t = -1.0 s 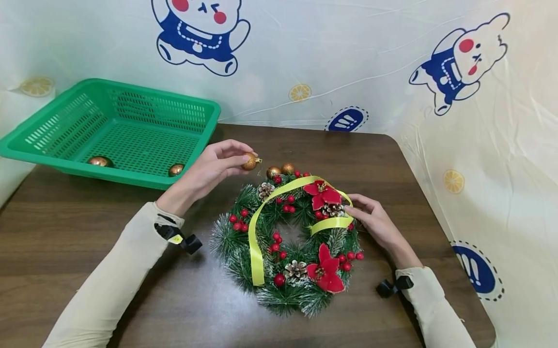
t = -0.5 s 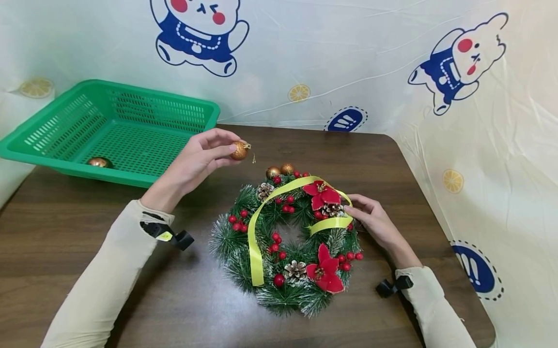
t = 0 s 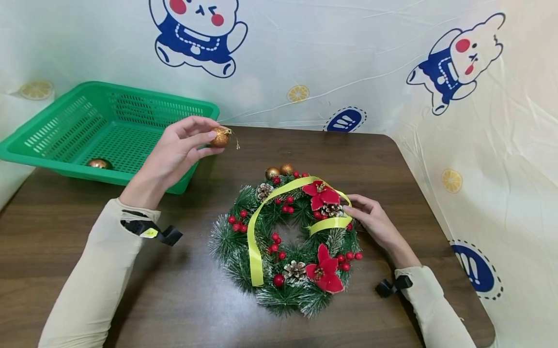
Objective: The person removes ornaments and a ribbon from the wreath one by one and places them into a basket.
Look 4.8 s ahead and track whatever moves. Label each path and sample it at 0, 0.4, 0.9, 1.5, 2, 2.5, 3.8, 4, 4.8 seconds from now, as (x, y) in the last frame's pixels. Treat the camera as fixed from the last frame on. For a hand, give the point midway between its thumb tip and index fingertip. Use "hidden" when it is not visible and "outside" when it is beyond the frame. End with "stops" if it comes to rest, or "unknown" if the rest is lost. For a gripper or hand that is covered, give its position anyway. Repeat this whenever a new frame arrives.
glittery gold ball ornament: (220, 138) (213, 134) (203, 129) (178, 127) (168, 152) stops
left hand: (209, 130) (201, 125) (191, 120) (168, 116) (163, 117) (167, 117) (253, 139) (264, 145) (268, 167)

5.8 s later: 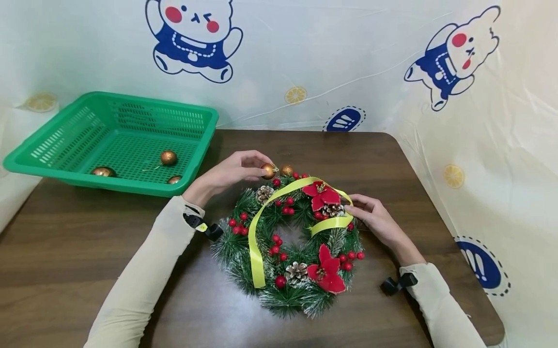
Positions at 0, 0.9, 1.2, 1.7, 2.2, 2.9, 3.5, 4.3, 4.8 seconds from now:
gold ball ornament: (268, 171) (268, 164) (268, 161) (265, 155) (249, 141) (226, 125) (207, 119) (187, 116) (183, 119)
left hand: (261, 168) (260, 161) (260, 158) (256, 151) (239, 138) (215, 122) (196, 116) (175, 112) (174, 115)

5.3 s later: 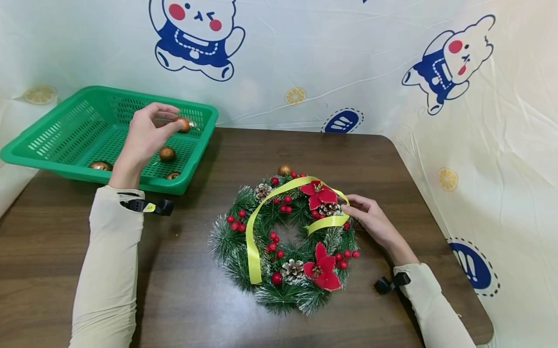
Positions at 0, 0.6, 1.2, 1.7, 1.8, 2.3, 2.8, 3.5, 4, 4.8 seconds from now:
gold ball ornament: (183, 125) (175, 135) (167, 145) stops
gold ball ornament: (284, 170) (284, 170) (284, 170) (284, 170) (284, 170) hidden hidden hidden (278, 170) (276, 159)
left hand: (171, 115) (186, 116) (241, 138) (275, 148) (280, 149) (287, 168) (284, 168) (277, 171) (278, 169) (275, 158)

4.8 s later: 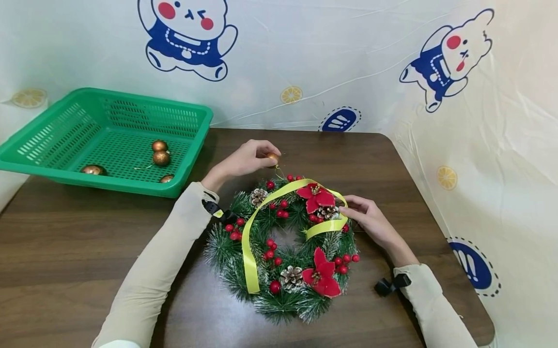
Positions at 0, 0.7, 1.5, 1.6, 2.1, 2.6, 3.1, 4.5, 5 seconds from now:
gold ball ornament: (272, 159) (270, 155) (268, 147) (268, 145) (256, 140) (192, 136) (166, 137) (145, 149) (172, 167)
left hand: (270, 159) (268, 154) (266, 145) (266, 143) (253, 136) (190, 130) (166, 132) (142, 144) (145, 145)

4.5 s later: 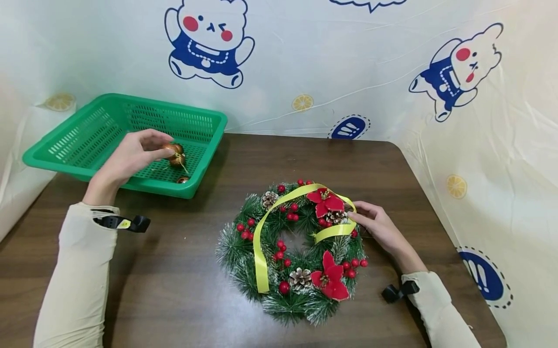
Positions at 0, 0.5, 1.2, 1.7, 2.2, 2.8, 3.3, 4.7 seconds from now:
gold ball ornament: (170, 151) (193, 168) stops
yellow ribbon: (302, 191) (302, 191) (302, 191) (302, 191) (302, 191) (310, 186) (310, 186) (273, 158)
left hand: (163, 146) (165, 148) (167, 147) (215, 155) (259, 216) (253, 223) (252, 217) (199, 168)
right hand: (339, 211) (339, 211) (341, 208) (343, 207) (346, 203) (353, 211) (352, 208) (338, 170)

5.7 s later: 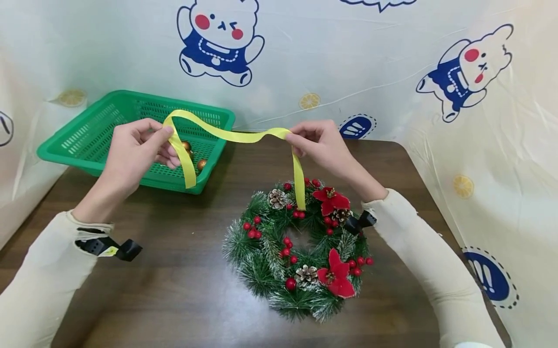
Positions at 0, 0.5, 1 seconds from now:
yellow ribbon: (230, 136) (200, 123) (175, 109)
left hand: (166, 135) (139, 125) (113, 115)
right hand: (278, 139) (243, 119) (208, 92)

